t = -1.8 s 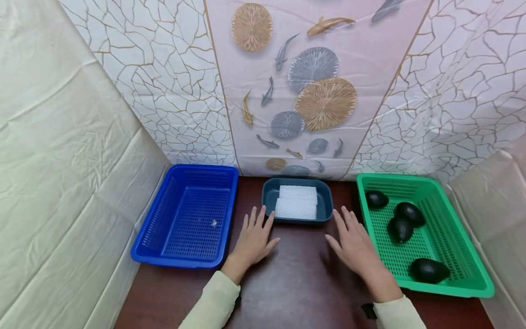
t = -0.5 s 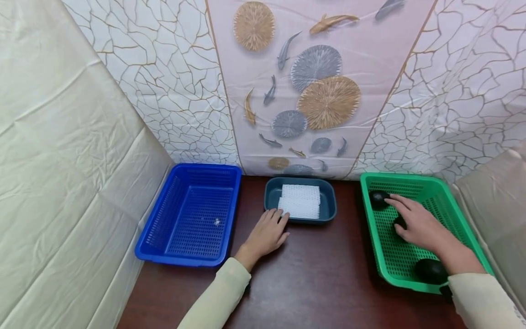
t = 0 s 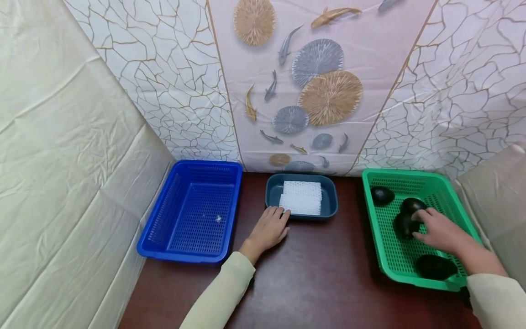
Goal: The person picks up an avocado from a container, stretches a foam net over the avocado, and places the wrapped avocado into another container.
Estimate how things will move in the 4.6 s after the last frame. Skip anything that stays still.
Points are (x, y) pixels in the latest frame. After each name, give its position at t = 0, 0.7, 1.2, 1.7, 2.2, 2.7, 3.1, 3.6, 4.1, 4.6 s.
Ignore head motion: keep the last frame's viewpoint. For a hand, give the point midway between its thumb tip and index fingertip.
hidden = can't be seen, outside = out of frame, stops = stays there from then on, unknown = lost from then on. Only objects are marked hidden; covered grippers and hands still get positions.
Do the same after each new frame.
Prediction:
dark avocado: (436, 267) (430, 267) (426, 265) (421, 251) (416, 236) (402, 223) (384, 215) (360, 217) (346, 227) (334, 237)
right hand: (414, 226) (427, 259) (430, 267) unknown

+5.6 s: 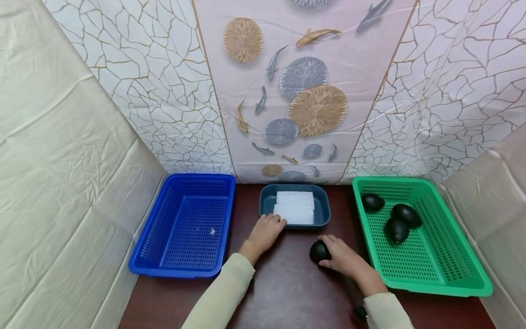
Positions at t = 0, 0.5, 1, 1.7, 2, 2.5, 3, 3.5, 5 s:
left hand: (287, 224) (287, 224) (286, 223) (286, 224) (286, 224) (286, 223) (286, 224) (290, 219) (290, 210)
right hand: (323, 249) (322, 247) (322, 248) (323, 248) (323, 244) (327, 236) (333, 230) (325, 223) (311, 208)

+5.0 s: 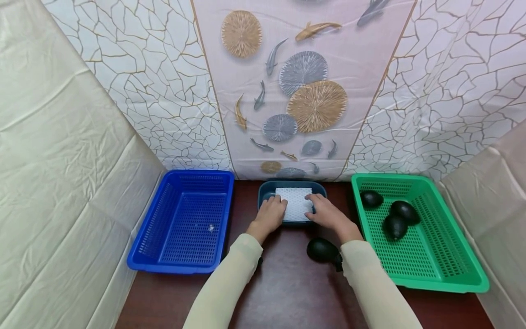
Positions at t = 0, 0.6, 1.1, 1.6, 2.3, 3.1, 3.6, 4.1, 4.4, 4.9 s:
left hand: (289, 207) (291, 206) (290, 204) (292, 203) (299, 203) (306, 197) (300, 193) (298, 193) (300, 195) (309, 206)
right hand: (310, 205) (315, 201) (321, 202) (320, 201) (316, 203) (315, 204) (317, 215) (318, 220) (316, 216) (316, 211)

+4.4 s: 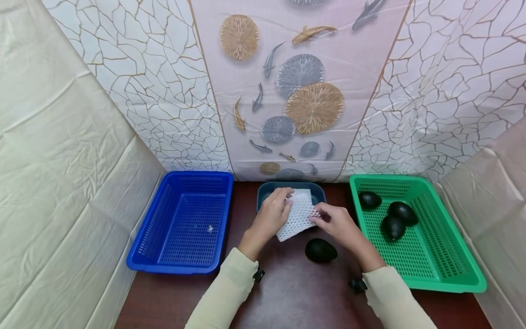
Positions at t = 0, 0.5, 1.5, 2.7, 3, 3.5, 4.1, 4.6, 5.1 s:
left hand: (298, 196) (307, 207) (297, 202) (305, 210) (305, 214) (301, 214) (294, 212) stops
right hand: (314, 217) (314, 212) (317, 220) (315, 216) (314, 217) (319, 213) (324, 227) (320, 242) (323, 246)

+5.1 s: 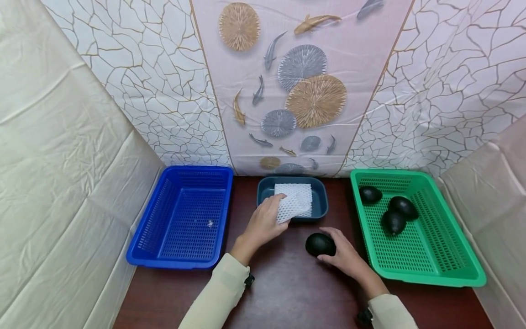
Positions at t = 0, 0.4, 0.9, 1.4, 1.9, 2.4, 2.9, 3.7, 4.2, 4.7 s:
dark avocado: (321, 245) (321, 243) (320, 234) (326, 219) (328, 206) (322, 203) (318, 205) (312, 212) (309, 217) (307, 218)
white foam net sleeve: (290, 207) (290, 207) (291, 207) (290, 207) (292, 207) (294, 208) (297, 209) (299, 215) (301, 218) (304, 219)
left hand: (292, 207) (292, 207) (292, 207) (292, 206) (293, 207) (295, 208) (298, 208) (302, 213) (307, 216) (311, 215)
right hand: (323, 241) (323, 239) (322, 230) (330, 216) (332, 204) (326, 200) (323, 203) (318, 211) stops

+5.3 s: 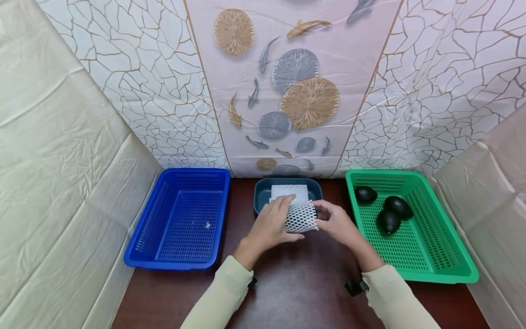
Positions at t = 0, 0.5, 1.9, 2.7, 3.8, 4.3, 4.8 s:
dark avocado: (300, 217) (301, 213) (297, 215) (260, 196) (209, 187) (201, 193) (198, 196)
white foam net sleeve: (300, 217) (301, 213) (297, 216) (263, 195) (212, 186) (203, 193) (199, 196)
left hand: (304, 215) (301, 214) (300, 214) (266, 195) (215, 188) (205, 193) (200, 194)
right hand: (315, 211) (318, 208) (309, 211) (295, 212) (235, 234) (226, 246) (224, 247)

